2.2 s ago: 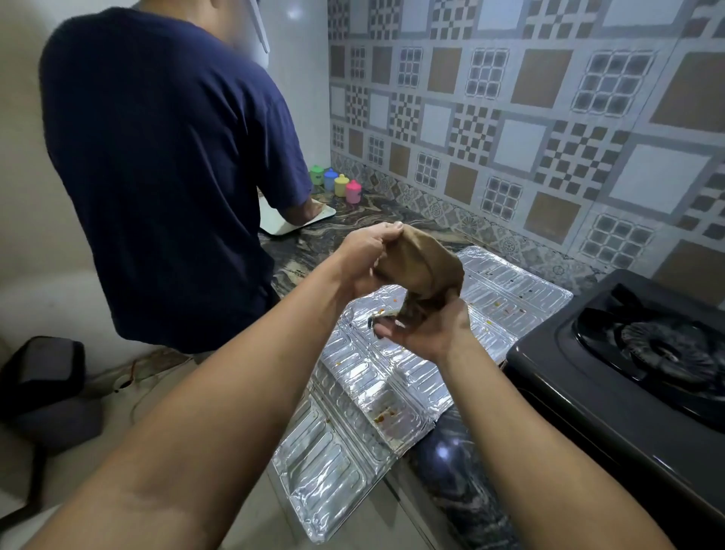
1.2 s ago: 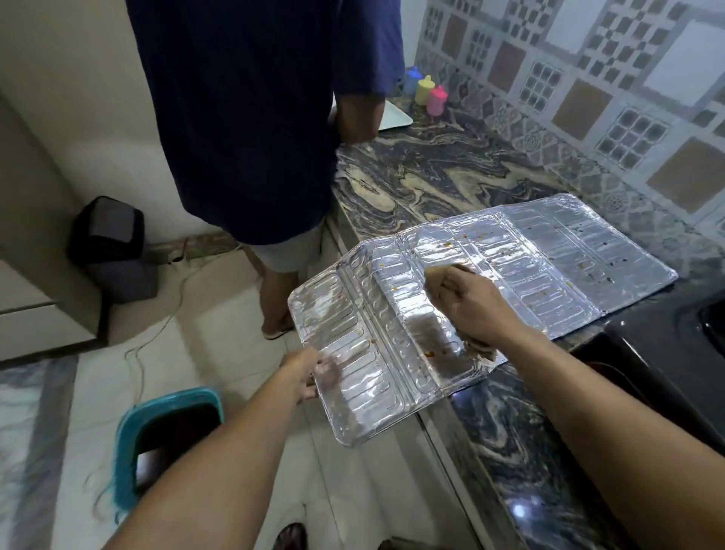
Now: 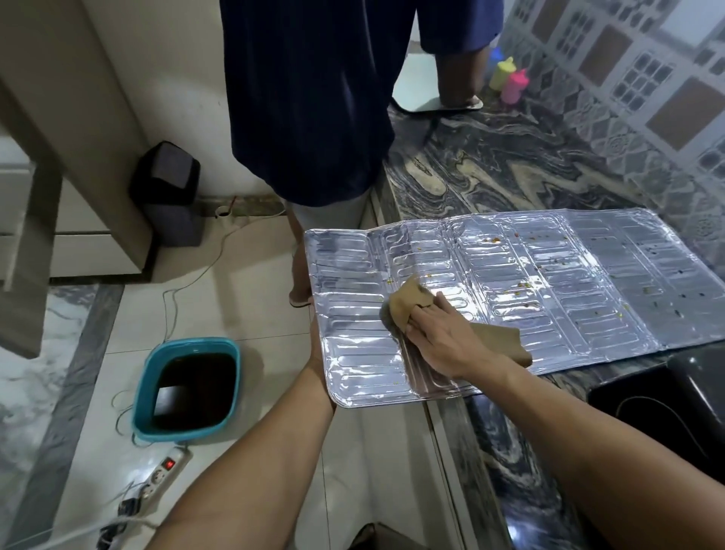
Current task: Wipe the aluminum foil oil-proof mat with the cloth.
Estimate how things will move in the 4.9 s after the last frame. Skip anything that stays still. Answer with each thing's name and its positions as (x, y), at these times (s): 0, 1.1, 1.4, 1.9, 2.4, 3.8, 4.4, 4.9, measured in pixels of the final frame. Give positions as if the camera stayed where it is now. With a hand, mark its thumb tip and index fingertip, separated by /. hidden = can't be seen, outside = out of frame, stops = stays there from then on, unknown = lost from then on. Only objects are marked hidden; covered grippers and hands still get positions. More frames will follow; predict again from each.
brown cloth: (412, 304) (432, 278) (388, 292) (367, 281) (398, 240) (366, 321) (401, 298) (410, 354)
left hand: (346, 312)/(370, 334) (337, 287)/(345, 287) (331, 287)/(335, 270) (332, 288)/(320, 254) (327, 287)/(320, 254) (329, 290)/(340, 276) (348, 337)/(361, 335) (338, 316)/(353, 317)
right hand: (407, 321)/(417, 331) (428, 311)/(427, 305) (397, 312)/(391, 322) (376, 301)/(369, 307) (398, 252)/(393, 250) (373, 346)/(362, 345) (414, 331)/(400, 326) (418, 392)/(400, 399)

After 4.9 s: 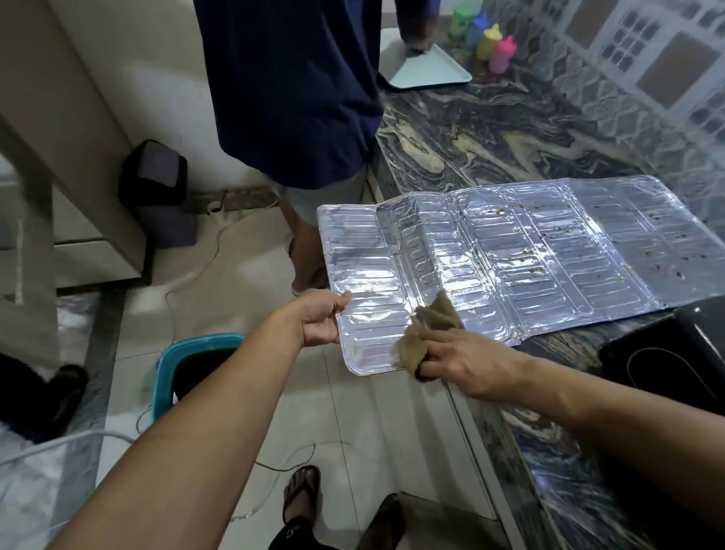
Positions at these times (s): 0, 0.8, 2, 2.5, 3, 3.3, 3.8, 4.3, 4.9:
brown cloth: (428, 329) (504, 282) (513, 271) (487, 244) (431, 197) (417, 187) (458, 235) (489, 261) (495, 283)
aluminum foil oil-proof mat: (521, 268) (524, 256) (521, 254) (528, 253) (525, 250) (521, 249) (545, 272) (533, 289) (528, 276)
left hand: (355, 300)/(368, 299) (359, 308)/(349, 300) (478, 322)/(444, 255) (479, 323)/(437, 255) (476, 324)/(437, 254) (475, 322)/(434, 253) (464, 294)/(406, 260) (441, 259)/(438, 244) (427, 251)/(437, 245)
right hand: (440, 364)/(423, 372) (500, 308)/(491, 305) (513, 297)/(496, 288) (482, 275)/(467, 249) (429, 227)/(418, 201) (416, 219)/(405, 197) (449, 270)/(435, 241) (467, 294)/(453, 264) (474, 312)/(461, 281)

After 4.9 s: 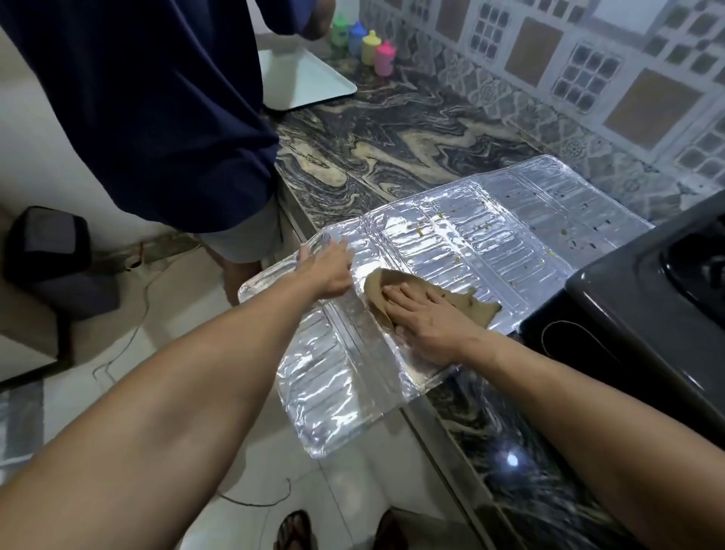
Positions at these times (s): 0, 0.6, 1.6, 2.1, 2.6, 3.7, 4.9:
brown cloth: (410, 288) (422, 284) (435, 256) (434, 263) (442, 268) (458, 224) (367, 207)
aluminum foil oil-proof mat: (442, 272) (426, 256) (424, 257) (417, 257) (413, 261) (416, 263) (427, 263)
left hand: (339, 271)/(350, 261) (362, 286)/(341, 277) (374, 299)/(362, 245) (373, 300)/(359, 248) (381, 296)/(350, 230) (383, 297)/(344, 231) (382, 300)/(336, 230)
right hand: (396, 322)/(378, 293) (415, 316)/(406, 294) (454, 227)/(433, 215) (425, 283)/(424, 265) (417, 291)/(432, 263) (442, 245)/(450, 224) (367, 220)/(363, 206)

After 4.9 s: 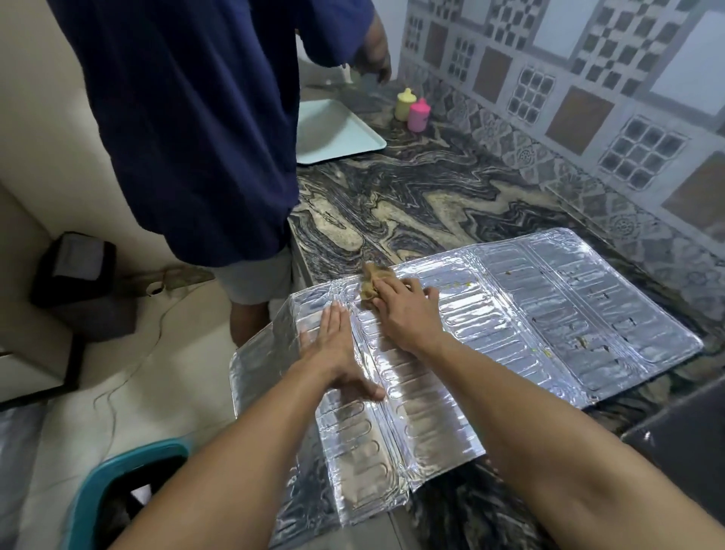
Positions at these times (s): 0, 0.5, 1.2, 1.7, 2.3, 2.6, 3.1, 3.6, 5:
brown cloth: (379, 281) (438, 264) (477, 257) (490, 274) (473, 349) (462, 336) (421, 358) (470, 344) (521, 330)
aluminum foil oil-proof mat: (442, 357) (436, 356) (443, 358) (439, 359) (418, 348) (417, 344) (395, 361) (383, 362) (371, 358)
left hand: (383, 399)/(341, 304) (383, 397)/(342, 304) (383, 394)/(342, 302) (382, 394)/(340, 303) (366, 401)/(331, 305) (410, 386)/(384, 313) (391, 413)/(378, 318) (370, 415)/(347, 326) (411, 369)/(377, 322)
right hand: (378, 296)/(375, 278) (425, 281)/(431, 268) (472, 275)/(468, 269) (478, 299)/(483, 288) (511, 323)/(512, 314) (452, 364)/(461, 333) (400, 394)/(405, 353) (443, 364)/(452, 326) (494, 346)/(515, 312)

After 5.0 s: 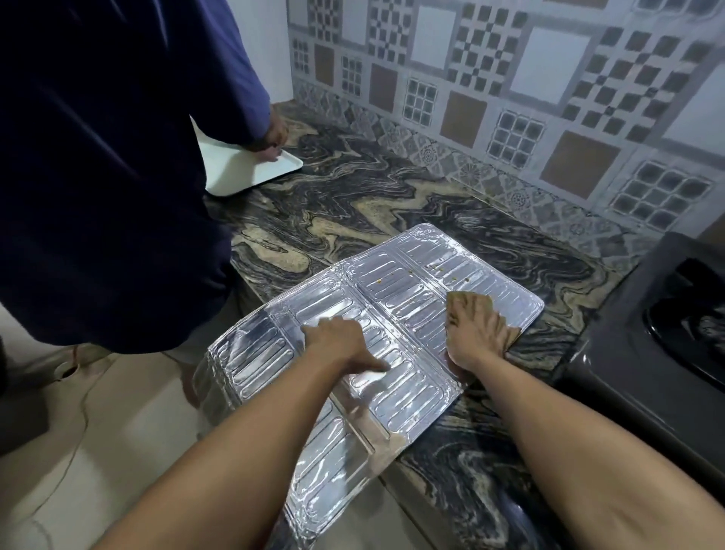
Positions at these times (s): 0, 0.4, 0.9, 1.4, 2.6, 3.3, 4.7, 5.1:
brown cloth: (469, 305) (478, 301) (443, 279) (475, 275) (367, 246) (414, 256) (429, 232) (490, 259)
aluminum foil oil-proof mat: (351, 369) (357, 369) (361, 368) (366, 367) (369, 361) (371, 355) (374, 348) (368, 344)
left hand: (391, 367)/(346, 333) (383, 361)/(346, 301) (383, 360)/(345, 297) (383, 357)/(345, 295) (373, 328)/(340, 288) (373, 327)/(337, 299) (417, 320)/(390, 261) (416, 318)/(390, 260)
right hand: (451, 325)/(460, 291) (456, 312)/(466, 290) (438, 307)/(435, 277) (454, 284)/(461, 267) (372, 232)/(367, 240) (373, 283)/(357, 264) (420, 249)/(419, 235) (466, 271)/(477, 260)

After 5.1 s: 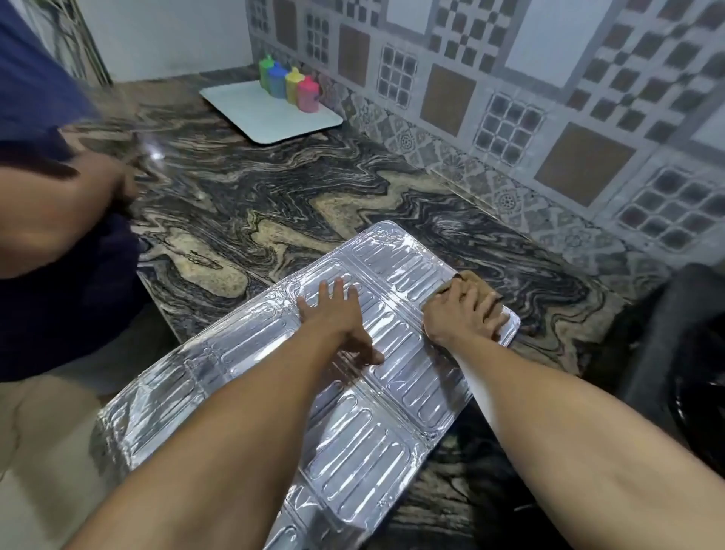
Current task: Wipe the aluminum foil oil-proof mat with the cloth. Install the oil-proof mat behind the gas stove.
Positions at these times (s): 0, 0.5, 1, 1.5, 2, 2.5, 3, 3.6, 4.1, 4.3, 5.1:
brown cloth: (471, 287) (474, 346) (383, 485) (364, 498) outside outside outside outside outside outside hidden
aluminum foil oil-proof mat: (317, 391) (314, 388) (313, 395) (284, 406) (285, 394) (265, 411) (295, 412) (288, 415) (303, 363) (320, 346) (699, 178)
left hand: (378, 360)/(350, 280) (378, 363)/(348, 283) (383, 360)/(351, 285) (374, 381)/(356, 352) (350, 428)/(368, 371) (330, 423)/(335, 410) (210, 353)/(183, 328) (150, 334)/(149, 328) (143, 237)/(125, 200) (60, 253)/(15, 218) (402, 149)/(379, 148)
right hand: (442, 296)/(457, 280) (441, 349)/(473, 330) (420, 463)/(397, 456) (404, 474)/(386, 476) (439, 520)/(438, 506) (422, 486)/(417, 465) (383, 490)/(383, 461) (383, 427)/(387, 396) (353, 195)/(337, 163) (420, 132)/(405, 138) outside

